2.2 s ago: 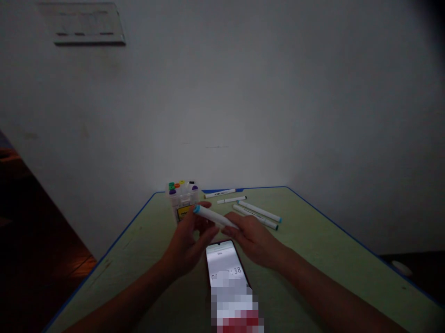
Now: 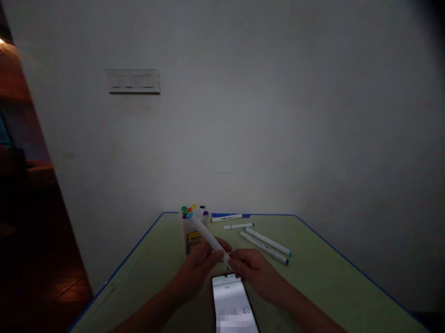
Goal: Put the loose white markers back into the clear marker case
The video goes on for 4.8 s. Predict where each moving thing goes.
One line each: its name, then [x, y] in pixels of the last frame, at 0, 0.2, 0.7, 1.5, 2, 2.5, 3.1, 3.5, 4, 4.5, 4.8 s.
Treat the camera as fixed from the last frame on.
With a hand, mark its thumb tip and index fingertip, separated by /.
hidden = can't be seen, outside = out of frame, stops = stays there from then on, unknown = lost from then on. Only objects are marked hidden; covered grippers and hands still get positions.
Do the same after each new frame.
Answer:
white marker with turquoise ends: [209, 240] [239, 249] [239, 254] [240, 253] [241, 256] [239, 256] [237, 257] [235, 259] [234, 258] [233, 246] [232, 247]
left hand: [226, 254]/[226, 257] [227, 260]/[229, 264] [227, 266]/[226, 273] [226, 264]/[227, 266] [226, 262]/[224, 271] [227, 260]/[224, 267] [224, 261]/[223, 265] [228, 260]/[221, 268] [227, 260]/[221, 265] [217, 247]/[220, 243] [219, 249]/[219, 245]
right hand: [226, 259]/[229, 272] [241, 245]/[235, 241] [239, 249]/[242, 260] [240, 249]/[238, 252] [240, 256]/[240, 258] [239, 259]/[240, 259] [238, 259]/[240, 262] [236, 260]/[239, 263] [235, 260]/[239, 261] [241, 250]/[244, 255] [238, 257]/[243, 265]

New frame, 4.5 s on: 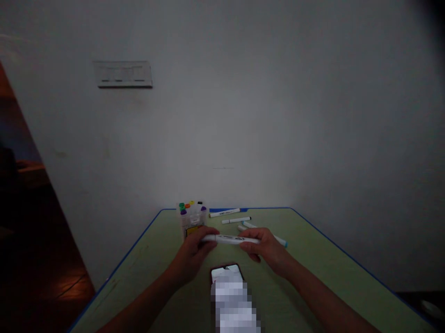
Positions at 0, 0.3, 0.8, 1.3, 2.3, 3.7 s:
white marker with turquoise ends: [231, 240] [229, 240] [247, 241] [232, 252] [254, 228] [257, 229]
left hand: [215, 241]/[217, 236] [217, 243]/[217, 239] [214, 242]/[220, 234] [224, 254]/[227, 250] [201, 234]/[209, 223] [190, 228]/[192, 216]
right hand: [238, 243]/[241, 247] [235, 249]/[240, 257] [240, 238]/[245, 248] [232, 261]/[229, 262] [248, 225]/[253, 237] [250, 225]/[255, 238]

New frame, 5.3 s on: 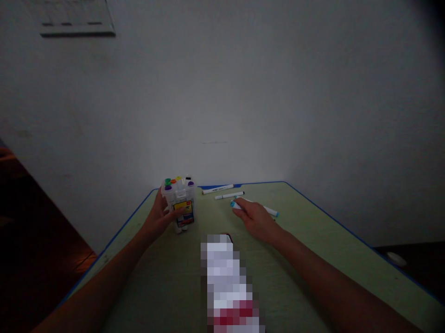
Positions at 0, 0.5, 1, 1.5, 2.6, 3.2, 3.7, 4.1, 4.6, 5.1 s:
white marker with turquoise ends: [241, 208] [251, 194] [179, 171] [183, 200] [187, 204] stops
white marker with dark brown ends: [229, 195] [229, 195] [229, 195] [229, 195] [228, 197] [213, 147] [187, 200] hidden hidden hidden
left hand: [185, 208]/[175, 189] [187, 212]/[183, 200] stops
right hand: [235, 210]/[235, 213] [246, 184]/[249, 188] [174, 155]/[172, 152] [177, 191]/[170, 190] [221, 200]/[218, 198] [208, 132]/[211, 127] [173, 187]/[174, 190] [231, 186]/[230, 192] [244, 205]/[238, 201] [239, 196]/[237, 193]

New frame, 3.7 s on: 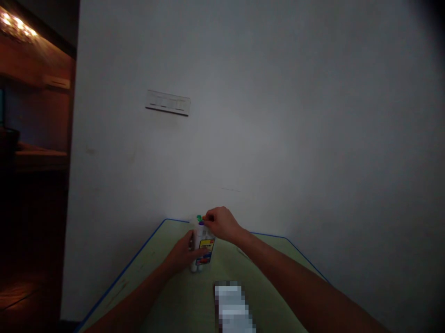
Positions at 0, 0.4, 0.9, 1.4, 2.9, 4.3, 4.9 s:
white marker with dark green end: [259, 263] [259, 263] [261, 259] [261, 255] [255, 230] [260, 240] [259, 241]
right hand: [205, 222]/[205, 225] [247, 232]/[245, 237] [255, 254]/[249, 249] [257, 243]/[253, 240] [254, 247]/[257, 251] [265, 236]/[263, 235] [265, 236]/[263, 235]

